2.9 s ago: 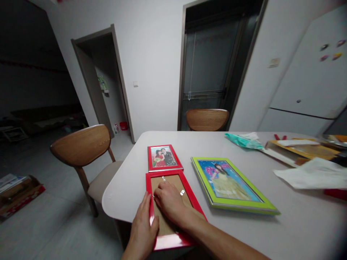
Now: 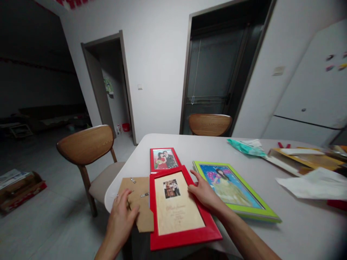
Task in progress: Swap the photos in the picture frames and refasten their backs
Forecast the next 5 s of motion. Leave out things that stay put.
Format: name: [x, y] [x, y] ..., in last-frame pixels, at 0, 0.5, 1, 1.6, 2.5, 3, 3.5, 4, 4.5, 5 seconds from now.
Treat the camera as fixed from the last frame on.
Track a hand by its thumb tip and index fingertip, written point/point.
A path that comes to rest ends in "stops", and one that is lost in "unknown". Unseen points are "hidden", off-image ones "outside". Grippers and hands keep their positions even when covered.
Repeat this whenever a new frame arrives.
purple wedding photo with cream back: [176, 202] [165, 188] [148, 203] [149, 203] [153, 201] [156, 189] [186, 200] [179, 201] [177, 201] [175, 204]
left hand: [137, 205]/[134, 191] [164, 212]/[165, 192] [133, 221]/[128, 208] [146, 232]/[154, 210] [154, 224]/[161, 211] [148, 197]/[150, 187] [165, 219]/[162, 198] [173, 233]/[171, 210] [174, 231]/[175, 210] [123, 234]/[127, 209]
right hand: [191, 186]/[191, 170] [189, 187]/[187, 170] [193, 195]/[190, 193] [174, 207]/[168, 195] [169, 193]/[164, 194] [171, 189]/[165, 190] [193, 187]/[184, 176] [188, 187]/[181, 179] [182, 191]/[184, 182] [174, 197]/[174, 189]

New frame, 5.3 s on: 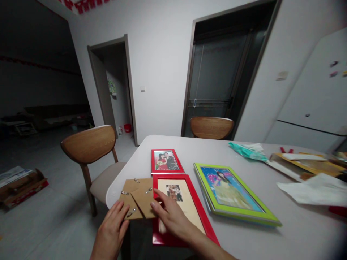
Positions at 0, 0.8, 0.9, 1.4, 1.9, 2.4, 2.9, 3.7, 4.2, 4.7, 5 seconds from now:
larger red picture frame: [178, 207] [178, 207] [175, 205] [173, 204] [175, 205] [173, 204] [173, 205] [173, 205] [175, 206] [185, 180] [221, 180]
brown backing board with stand: [138, 198] [175, 204] [174, 204] [172, 203] [174, 204] [172, 204] [172, 204] [172, 204] [174, 204] [172, 174] hidden
purple wedding photo with cream back: [177, 204] hidden hidden hidden hidden hidden hidden hidden hidden hidden [220, 178]
left hand: [128, 219]/[130, 207] [168, 234]/[173, 224] [166, 233]/[170, 222] [172, 246]/[169, 211] [175, 252]/[168, 215] [174, 250]/[168, 226] [173, 251]/[167, 232] [172, 255]/[167, 235] [178, 247]/[178, 226] [190, 208]/[172, 190] [206, 196]/[199, 188]
right hand: [153, 204]/[150, 191] [192, 231]/[189, 215] [189, 227]/[185, 215] [185, 200]/[181, 197] [187, 199]/[185, 203] [176, 230]/[174, 237] [165, 201]/[161, 204] [167, 180]/[168, 183] [179, 177]/[175, 176] [191, 191]/[180, 187] [236, 179]/[228, 169]

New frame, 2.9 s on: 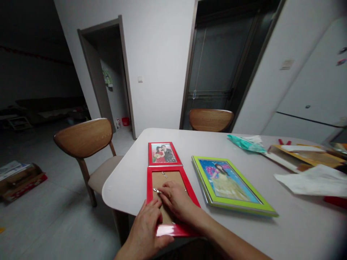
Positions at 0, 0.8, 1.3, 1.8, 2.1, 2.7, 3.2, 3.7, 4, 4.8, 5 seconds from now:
larger red picture frame: [170, 199] [170, 199] [172, 200] [182, 174] [221, 173] [232, 179] stops
brown backing board with stand: [169, 197] [169, 197] [171, 197] [169, 167] hidden hidden hidden hidden hidden hidden hidden
purple wedding photo with cream back: hidden hidden hidden hidden [220, 171] [231, 177] stops
smaller red picture frame with couple photo: [164, 153] [164, 153] [164, 153] [164, 153] [164, 153] [164, 153] [165, 156] [166, 189] [163, 192] [161, 188] [165, 190]
left hand: [170, 242]/[164, 224] [168, 246]/[163, 227] [175, 238]/[175, 217] [188, 203]/[169, 184] [205, 190]/[198, 181] [204, 191]/[200, 184] [172, 179]/[167, 166] [174, 233]/[173, 204] [171, 221]/[175, 212] [150, 213]/[137, 196] [151, 216]/[142, 199]
right hand: [162, 194]/[158, 196] [165, 173]/[166, 175] [176, 169]/[172, 168] [189, 185]/[178, 180] [237, 171]/[228, 161] [249, 174]/[246, 169] [183, 199]/[176, 190] [186, 189]/[180, 184] [190, 186]/[187, 175] [174, 207]/[169, 199] [178, 209]/[171, 202]

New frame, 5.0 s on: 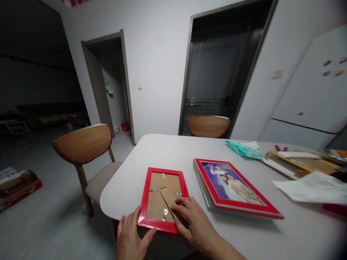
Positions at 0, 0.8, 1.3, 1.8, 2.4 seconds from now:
smaller red picture frame with couple photo: [165, 198] [167, 199] [168, 200] [169, 202] [171, 204]
left hand: [150, 227]/[141, 208] [160, 234]/[159, 226] [157, 237]/[159, 224] [159, 241]/[160, 213] [161, 244]/[162, 215]
right hand: [178, 219]/[171, 211] [166, 216]/[164, 216] [183, 193]/[180, 197] [166, 195]/[164, 197] [163, 186]/[162, 189]

